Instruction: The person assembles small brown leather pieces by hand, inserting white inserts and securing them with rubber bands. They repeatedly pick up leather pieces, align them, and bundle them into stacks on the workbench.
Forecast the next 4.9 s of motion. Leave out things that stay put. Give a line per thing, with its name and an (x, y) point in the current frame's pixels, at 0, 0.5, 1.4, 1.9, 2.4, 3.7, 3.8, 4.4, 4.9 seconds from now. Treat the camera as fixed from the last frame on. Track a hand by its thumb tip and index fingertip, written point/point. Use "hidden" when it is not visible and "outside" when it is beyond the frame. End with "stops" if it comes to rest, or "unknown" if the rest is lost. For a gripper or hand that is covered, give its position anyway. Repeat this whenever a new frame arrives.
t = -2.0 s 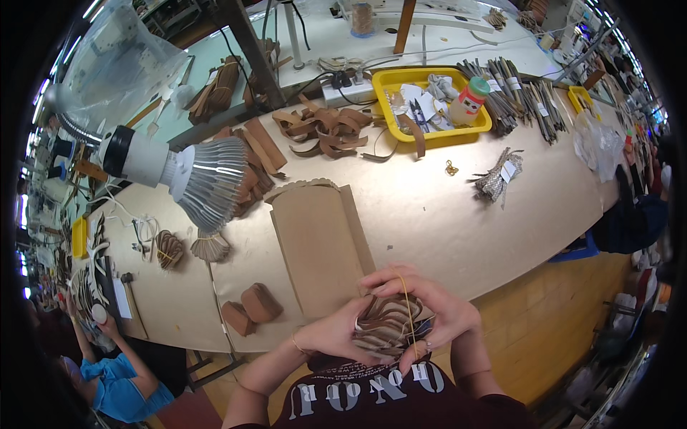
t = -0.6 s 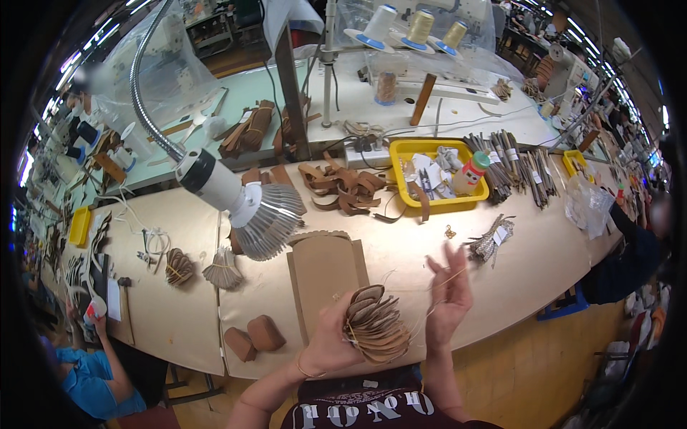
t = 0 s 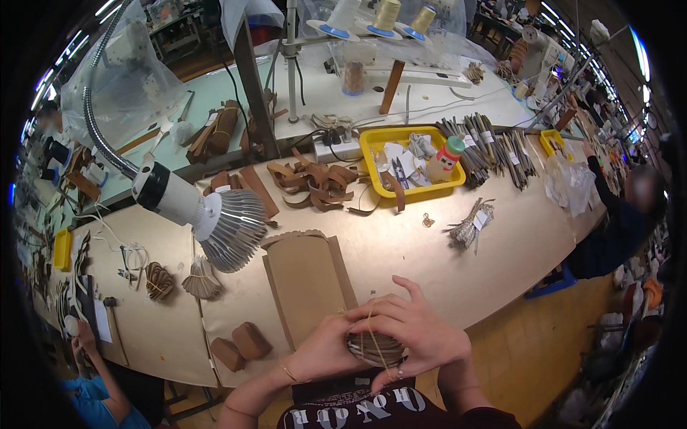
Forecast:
bundle of brown leather pieces: (376, 345) (349, 298) (342, 290) (323, 283) (365, 304) (309, 295) (318, 296) (374, 342) (347, 348)
yellow rubber band: (371, 327) (333, 313) (343, 321) (317, 309) (362, 324) (331, 311) hidden hidden hidden
left hand: (380, 365)/(383, 326) (355, 322)/(343, 285) (361, 319)/(341, 278) (350, 302)/(319, 268) (359, 341)/(342, 291) (326, 295)/(329, 273) (339, 304)/(327, 275) (386, 354)/(400, 338) (356, 369)/(369, 330)
right hand: (373, 385)/(355, 326) (358, 372)/(346, 344) (376, 352)/(405, 346) (345, 343)/(389, 281) (363, 304)/(358, 280) (340, 324)/(345, 310) (357, 333)/(363, 286) (395, 334)/(358, 326) (412, 268)/(394, 254)

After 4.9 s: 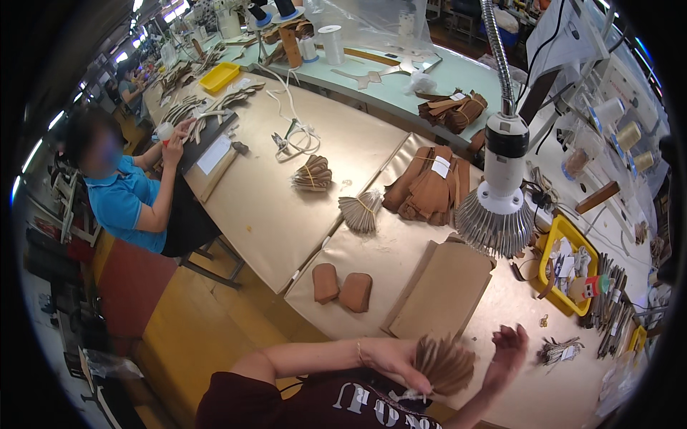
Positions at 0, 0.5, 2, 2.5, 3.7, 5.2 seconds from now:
bundle of brown leather pieces: (442, 366) (323, 219) (290, 212) stops
bundle of beige and white inserts: (361, 211) (361, 211) (416, 292) (477, 356) (456, 352) (467, 377)
yellow rubber band: (365, 208) (365, 208) (430, 288) (479, 360) (453, 349) (528, 328)
left hand: (429, 386)/(459, 365) (328, 238)/(325, 216) (411, 258)/(441, 272) (473, 365)/(495, 311) (459, 364)/(470, 359) (450, 404)/(475, 347)
right hand: (518, 346)/(512, 325) (494, 329)/(491, 328) (438, 347)/(486, 326) (449, 387)/(509, 343) (479, 361)/(488, 348) (489, 378)/(488, 369)

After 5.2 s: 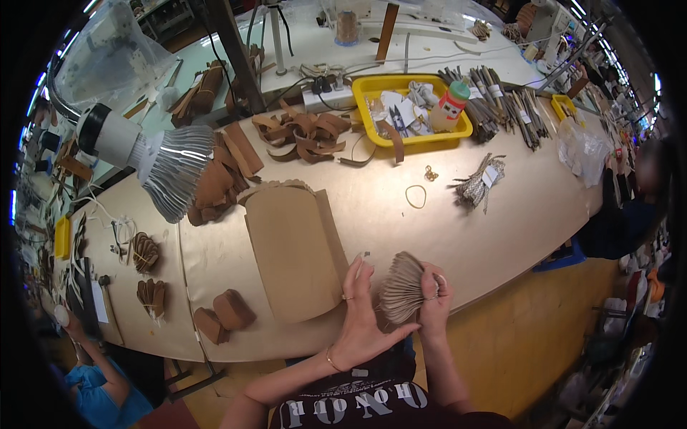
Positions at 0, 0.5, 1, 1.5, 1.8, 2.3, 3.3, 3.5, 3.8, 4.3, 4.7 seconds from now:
bundle of beige and white inserts: (404, 289) (380, 270) (371, 269) (377, 275) (374, 275) (375, 276) (382, 285) (381, 294) (400, 304) (414, 217) (413, 221)
single beige and white insert: hidden (410, 264) (434, 260) (404, 272) (406, 271) hidden hidden hidden hidden hidden hidden
left hand: (412, 326)/(368, 265) (398, 284)/(391, 259) (380, 281)/(382, 253) (391, 286)/(384, 264) (388, 286)/(383, 264) (390, 286)/(385, 268) (388, 298)/(385, 265) (400, 316)/(395, 277) (409, 324)/(399, 274) (389, 317)/(393, 299) (387, 332)/(398, 318)
right hand: (423, 273)/(416, 264) (408, 293)/(410, 270) (441, 273)/(437, 256) (400, 294)/(411, 276) (405, 291)/(414, 272) (403, 297)/(415, 269) (397, 301)/(399, 269) (403, 313)/(390, 282) (417, 319)/(397, 296) (413, 244)/(418, 216) (401, 257)/(418, 220)

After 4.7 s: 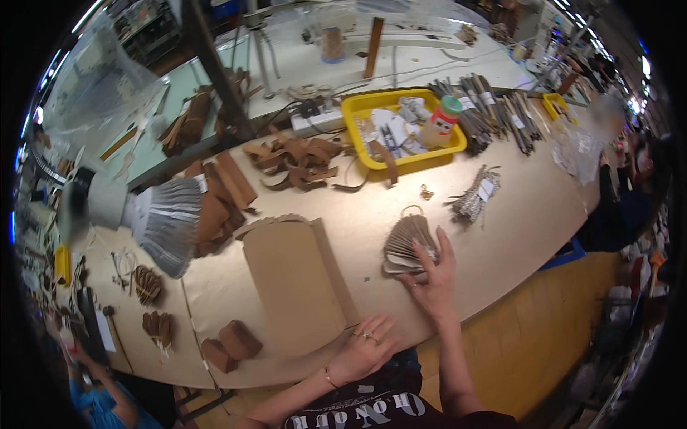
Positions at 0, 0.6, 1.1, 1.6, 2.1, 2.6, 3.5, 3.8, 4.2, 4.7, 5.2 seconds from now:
single beige and white insert: hidden hidden hidden (399, 267) (410, 262) (409, 300) (369, 362) hidden hidden hidden (361, 329)
small brown leather piece: hidden hidden hidden hidden hidden hidden (203, 357) hidden hidden hidden (211, 370)
left hand: (392, 351)/(401, 337) (312, 346)/(309, 343) (230, 328)/(228, 316) (299, 333)/(298, 325) (406, 289)/(402, 264) (392, 317)/(398, 302) (352, 366)/(349, 353) (230, 340)/(221, 324) (240, 340)/(230, 324) (234, 339)/(227, 334) (205, 358)/(205, 359)
right hand: (401, 277)/(415, 241) (412, 271)/(415, 248) (423, 272)/(428, 262) (404, 271)/(416, 255) (420, 254)/(422, 244) (407, 292)/(413, 267) (369, 345)/(358, 324) (426, 393)/(404, 403) outside (489, 369)/(475, 386) (370, 316)/(358, 321)

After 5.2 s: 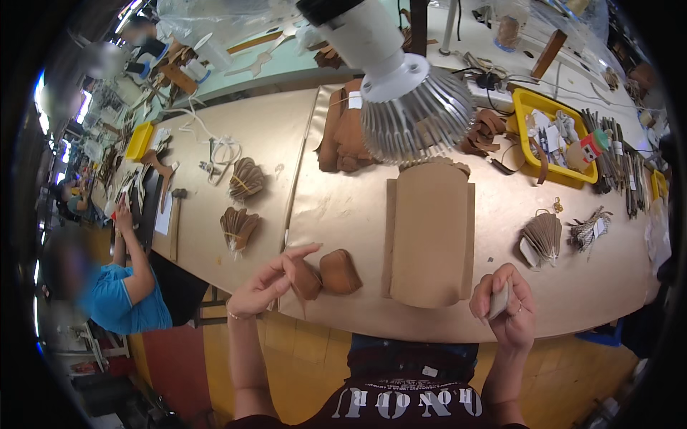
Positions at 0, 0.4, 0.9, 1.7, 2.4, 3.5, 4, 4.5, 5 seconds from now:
single beige and white insert: (498, 300) (496, 257) (477, 260) (508, 248) (451, 261) (450, 260) (450, 260) (446, 261) (443, 263)
small brown leather piece: (299, 292) (450, 259) (437, 253) (440, 260) (441, 253) (441, 250) (442, 251) (439, 257) (434, 261)
left hand: (298, 276)/(296, 278) (423, 243)/(422, 240) (412, 245)/(411, 231) (421, 297)/(424, 269) (426, 302)/(424, 274) (428, 303)/(424, 269) (433, 311)/(429, 264) (425, 313)/(419, 271) (420, 312)/(415, 273)
right hand: (515, 290)/(495, 293) (492, 274)/(500, 234) (486, 264)/(481, 250) (515, 253)/(517, 237) (464, 261)/(481, 247) (461, 265)/(494, 247) (457, 264)/(489, 249) (453, 264)/(483, 251) (450, 264)/(481, 250)

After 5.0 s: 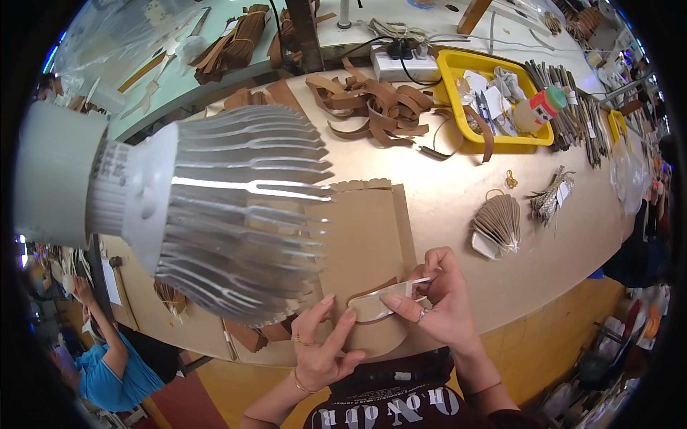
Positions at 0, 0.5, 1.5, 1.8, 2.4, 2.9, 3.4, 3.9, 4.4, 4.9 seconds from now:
single beige and white insert: (378, 304) (375, 303) (379, 293) (370, 293) (349, 212) stops
small brown leather piece: (371, 293) (368, 295) (375, 290) (366, 297) (346, 217) stops
small brown leather piece: (244, 330) (244, 330) (244, 330) (244, 330) hidden hidden hidden (259, 317) (277, 320) (311, 331)
left hand: (369, 351)/(352, 312) (365, 354)/(348, 314) (363, 338)/(346, 298) (362, 338)/(333, 299) (263, 313)/(256, 299) (274, 316)/(264, 299) (274, 316)/(264, 310) (267, 313)/(264, 306) (267, 336)/(271, 330) (268, 340)/(264, 337)
right hand: (388, 298)/(424, 272) (383, 299)/(414, 267) (412, 261)/(406, 248) (392, 267)/(399, 224) (393, 183)/(403, 163) (448, 208)/(448, 185) (443, 274)/(450, 255) (329, 355)/(311, 334) (315, 353)/(310, 338) (373, 372)/(383, 353)

